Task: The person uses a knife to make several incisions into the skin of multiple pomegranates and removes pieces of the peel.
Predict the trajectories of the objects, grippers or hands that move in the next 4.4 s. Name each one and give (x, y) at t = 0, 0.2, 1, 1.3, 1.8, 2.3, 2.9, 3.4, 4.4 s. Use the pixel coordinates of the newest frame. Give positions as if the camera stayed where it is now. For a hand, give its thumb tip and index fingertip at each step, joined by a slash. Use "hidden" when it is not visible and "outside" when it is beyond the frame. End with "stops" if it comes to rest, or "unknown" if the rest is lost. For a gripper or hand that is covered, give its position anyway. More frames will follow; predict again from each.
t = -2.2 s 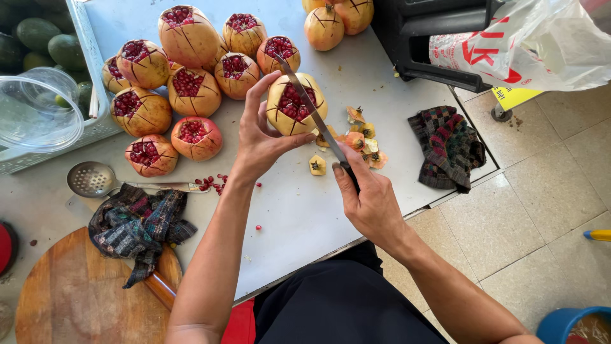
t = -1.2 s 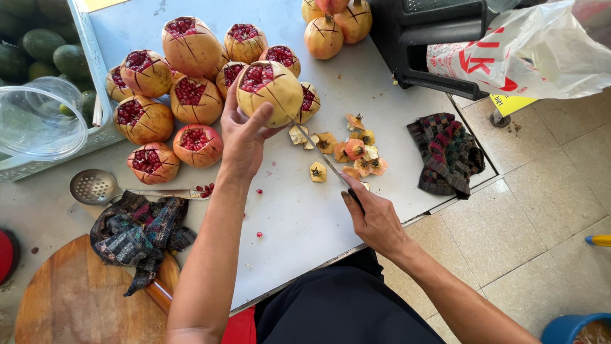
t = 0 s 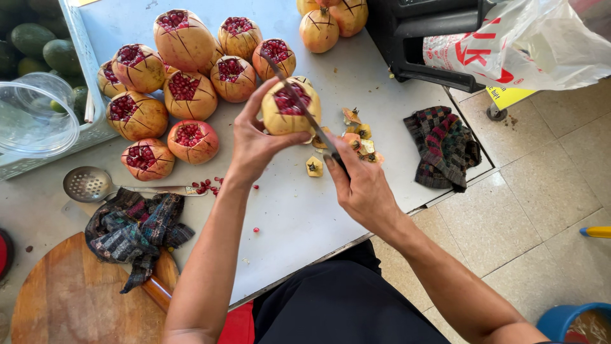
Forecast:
long knife with black handle: (311, 120) (322, 152) (325, 131) (321, 133) (316, 134) (317, 134) (322, 155) (343, 157) (317, 133)
pale yellow pomegranate with open top: (291, 109) (266, 95) (273, 102) (277, 104) (284, 105) (285, 106) (266, 98) (254, 83) (281, 112)
left hand: (309, 138)/(281, 78) (280, 116)/(251, 66) (283, 132)/(255, 69) (296, 134)/(265, 76) (297, 139)/(268, 69) (298, 139)/(270, 71) (274, 121)/(247, 65) (237, 101)/(236, 65) (296, 139)/(272, 82)
right hand: (327, 163)/(326, 133) (339, 190)/(339, 163) (338, 174)/(339, 147) (335, 176)/(336, 148) (333, 178)/(332, 150) (333, 179)/(334, 150) (340, 192)/(339, 165) (356, 191)/(355, 164) (333, 176)/(333, 149)

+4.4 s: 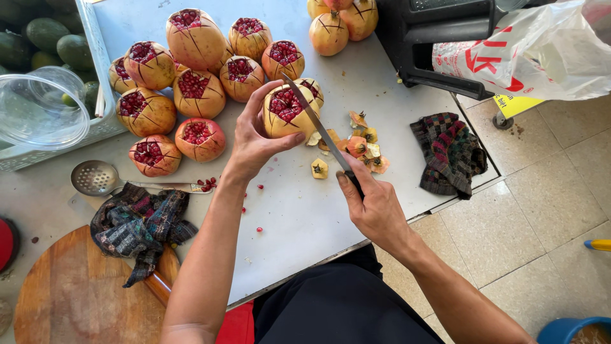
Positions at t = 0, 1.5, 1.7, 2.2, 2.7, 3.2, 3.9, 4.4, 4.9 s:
long knife with black handle: (325, 135) (315, 134) (322, 156) (344, 151) (339, 147) (349, 134) (394, 129) (383, 130) (348, 155)
pale yellow pomegranate with open top: (290, 112) (285, 104) (267, 97) (273, 105) (260, 115) (243, 118) stops
small pink-red pomegranate: (337, 3) (337, 3) (337, 3) (337, 3) (337, 3) (337, 3) outside (319, 73) (285, 110)
left hand: (304, 139)/(282, 82) (296, 125)/(274, 75) (273, 108)/(252, 65) (292, 127)/(260, 78) (280, 127)/(244, 96) (275, 131)/(256, 90) (353, 4)/outside (291, 71)/(311, 60) (265, 93)/(275, 87)
right hand: (339, 178)/(340, 151) (331, 174)/(332, 145) (339, 195)/(339, 169) (354, 188)/(356, 164) (350, 183)/(351, 164) (355, 166)/(355, 151) (394, 158)/(396, 147) (396, 163)/(393, 138) (371, 188)/(364, 163)

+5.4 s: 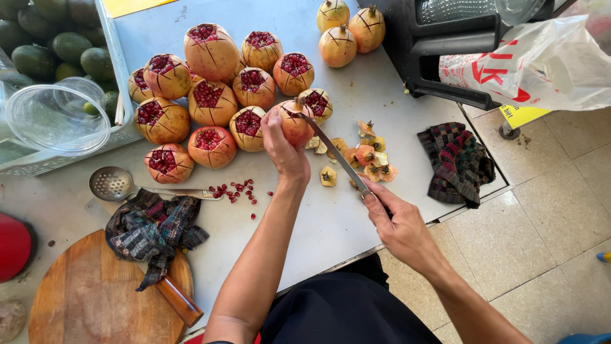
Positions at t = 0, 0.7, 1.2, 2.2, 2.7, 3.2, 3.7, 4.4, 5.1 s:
long knife with black handle: (347, 168) (357, 161) (353, 169) (370, 98) (389, 92) (369, 104) (339, 130) (340, 157) (351, 142)
small pink-red pomegranate: (291, 124) (290, 122) (301, 122) (317, 146) (347, 133) (333, 128) (324, 116) (308, 101) (312, 114)
left hand: (273, 113)/(278, 104) (283, 111)/(277, 103) (287, 115)/(284, 107) (295, 133)/(320, 127) (341, 144)/(336, 108) (342, 159)/(328, 102) (333, 143)/(311, 90) (307, 117)/(288, 81) (325, 140)/(300, 91)
right hand: (365, 197)/(361, 179) (373, 186)/(367, 166) (363, 194)/(359, 171) (363, 132)/(359, 123) (362, 140)/(370, 121) (367, 148)/(361, 137) (350, 173)/(352, 148) (351, 196)/(353, 169) (360, 181)/(362, 158)

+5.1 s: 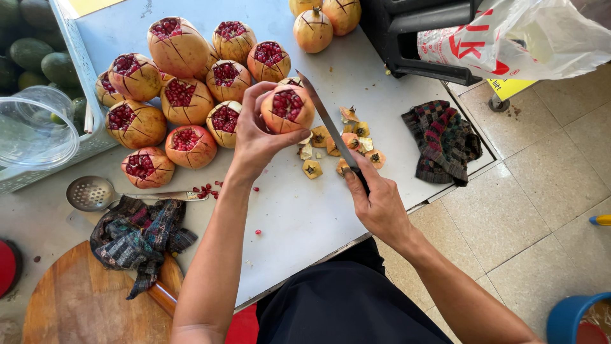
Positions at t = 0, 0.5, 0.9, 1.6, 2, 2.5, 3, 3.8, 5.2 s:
long knife with black handle: (335, 135) (323, 132) (321, 133) (323, 147) (343, 159) (336, 130) (325, 131) (318, 137) (337, 139)
small pink-red pomegranate: (287, 110) (300, 114) (298, 113) (280, 104) (263, 90) (297, 112) (299, 112) (286, 109) (277, 104)
left hand: (307, 134)/(277, 85) (308, 143)/(290, 86) (304, 141)/(286, 86) (286, 127)/(266, 78) (249, 103)/(240, 69) (312, 140)/(290, 80) (309, 144)/(292, 84) (300, 138)/(278, 80) (295, 123)/(271, 75)
right hand: (346, 174)/(347, 150) (339, 175)/(339, 146) (338, 175)/(339, 148) (340, 185)/(339, 157) (355, 192)/(355, 164) (347, 171)/(349, 145) (339, 174)/(340, 145) (336, 175)/(335, 149) (348, 178)/(348, 153)

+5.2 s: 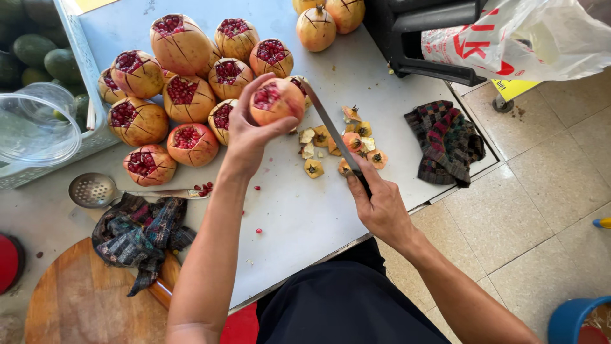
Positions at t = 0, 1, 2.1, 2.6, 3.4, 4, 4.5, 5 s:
long knife with black handle: (337, 139) (313, 132) (304, 121) (330, 158) (326, 134) (320, 135) (320, 135) (322, 153)
small pink-red pomegranate: (277, 103) (289, 114) (286, 110) (253, 83) (293, 116) (290, 112) (292, 115) (271, 109)
left hand: (295, 123)/(271, 74) (302, 141)/(282, 84) (298, 133)/(275, 81) (245, 97)/(238, 63) (310, 143)/(289, 89) (305, 138)/(283, 84) (306, 142)/(285, 90) (284, 132)/(261, 81)
right hand: (347, 178)/(348, 153) (329, 173)/(329, 147) (324, 162)/(323, 134) (345, 188)/(345, 162) (338, 175)/(339, 148) (335, 177)/(337, 149) (334, 174)/(335, 146) (339, 188)/(339, 162)

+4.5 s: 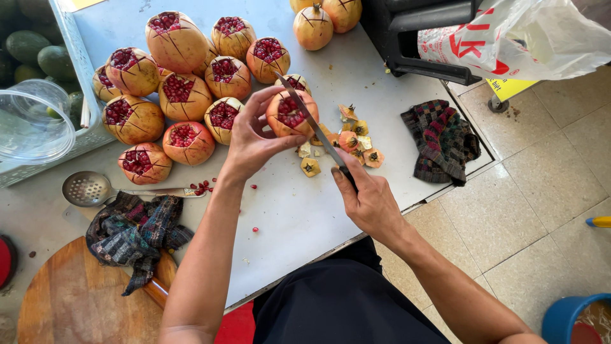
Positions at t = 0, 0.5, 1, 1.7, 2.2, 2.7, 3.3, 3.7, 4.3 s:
long knife with black handle: (320, 135) (322, 152) (325, 155) (344, 139) (354, 136) (349, 135) (371, 116) (381, 117) (348, 119)
small pink-red pomegranate: (292, 114) (271, 107) (264, 100) (269, 99) (258, 87) (232, 55) (237, 40) stops
yellow-orange pomegranate with crown: (313, 28) (313, 28) (313, 28) (313, 28) (313, 28) (313, 28) (313, 28) (325, 28) (267, 69)
left hand: (306, 142)/(285, 89) (284, 132)/(261, 80) (274, 123)/(251, 75) (287, 119)/(254, 70) (276, 96)/(241, 68) (258, 38)/(224, 18) (328, 51)/(303, 13) (329, 50)/(310, 17) (232, 62)/(263, 49)
right hand: (333, 173)/(334, 145) (338, 188)/(338, 162) (340, 188)/(340, 159) (353, 174)/(354, 152) (359, 171)/(359, 153) (355, 167)/(352, 146) (372, 150)/(373, 136) (383, 149)/(385, 136) (364, 156)/(358, 140)

